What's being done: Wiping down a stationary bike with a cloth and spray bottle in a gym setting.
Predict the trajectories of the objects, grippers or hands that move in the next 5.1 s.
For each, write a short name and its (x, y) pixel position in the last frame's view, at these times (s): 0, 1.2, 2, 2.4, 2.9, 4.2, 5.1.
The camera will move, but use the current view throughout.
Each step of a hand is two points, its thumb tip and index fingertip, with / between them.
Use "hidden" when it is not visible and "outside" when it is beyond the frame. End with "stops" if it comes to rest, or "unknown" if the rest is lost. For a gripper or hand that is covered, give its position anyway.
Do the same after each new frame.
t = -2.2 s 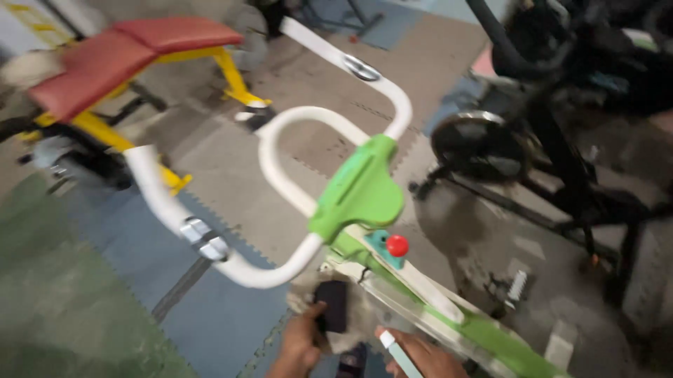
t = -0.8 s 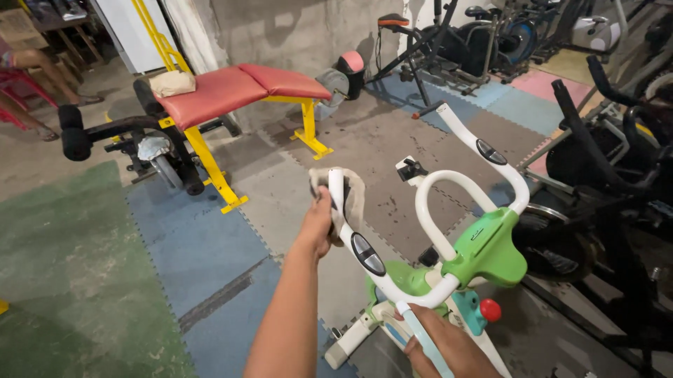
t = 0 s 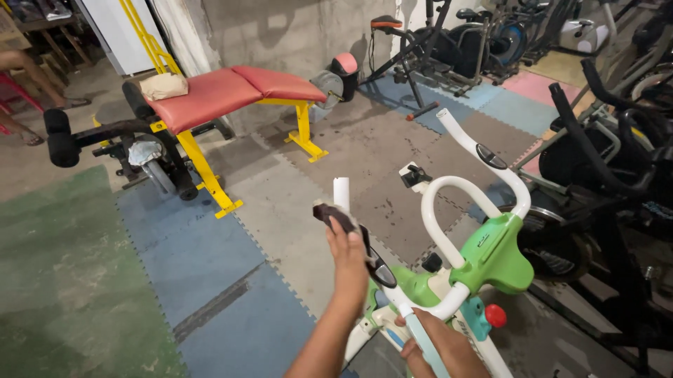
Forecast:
beige and dark purple cloth: (339, 220) (346, 255) (436, 276) (415, 282) (363, 256) (334, 265) (355, 224)
green spray bottle with pale blue trigger head: (425, 347) (452, 357) (490, 366) (484, 367) outside (428, 360) (455, 369)
left hand: (352, 236)/(333, 220) (351, 249)/(368, 253) (453, 285)/(429, 270) (430, 310)/(442, 284) (376, 275)/(374, 254) (307, 264)/(337, 254) (383, 238)/(351, 210)
right hand: (413, 355)/(405, 319) (440, 365)/(428, 328) (473, 369)/(472, 333) (468, 372)/(465, 334) outside/(430, 353) (418, 369)/(406, 335) (444, 376)/(433, 337)

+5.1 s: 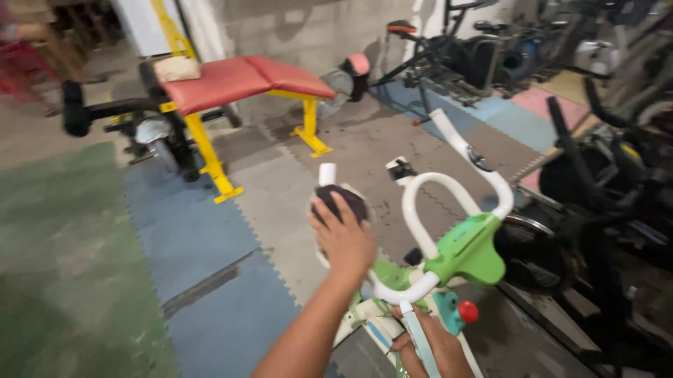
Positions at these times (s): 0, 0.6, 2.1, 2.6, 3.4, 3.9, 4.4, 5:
beige and dark purple cloth: (339, 208) (321, 193) (432, 285) (458, 254) (470, 290) (466, 256) (472, 263) (488, 251)
green spray bottle with pale blue trigger head: (419, 344) (444, 353) outside outside outside outside outside outside
left hand: (365, 224)/(335, 195) (325, 190)/(326, 188) (466, 316)/(477, 282) (512, 284)/(501, 246) (501, 318)/(483, 276) (482, 259)/(452, 242) (475, 275)/(455, 247) (489, 237)/(470, 248)
right hand: (409, 350)/(401, 314) (432, 357)/(424, 325) outside/(492, 357) outside outside outside outside outside/(521, 366)

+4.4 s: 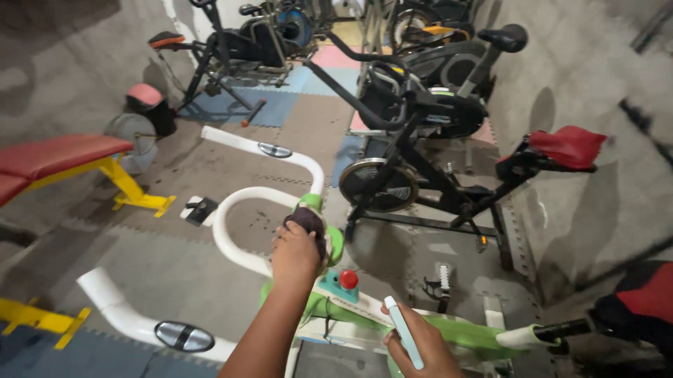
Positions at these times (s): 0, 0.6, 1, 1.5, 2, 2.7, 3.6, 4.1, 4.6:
beige and dark purple cloth: (306, 229) (308, 213) (307, 212) (277, 230) (282, 223) (318, 263) (267, 362) outside outside
green spray bottle with pale blue trigger head: (403, 339) (376, 319) (381, 304) (401, 348) outside outside (358, 376) outside outside
left hand: (314, 237)/(286, 225) (299, 202)/(296, 219) (329, 225)/(302, 195) (312, 230)/(298, 202) (311, 227)/(303, 203) (342, 268)/(336, 264) (251, 359)/(257, 343) outside outside
right hand: (391, 341)/(387, 309) (367, 321)/(362, 288) (372, 313)/(372, 278) (391, 364)/(393, 328) outside/(504, 370) outside/(458, 368) outside/(343, 358) outside outside

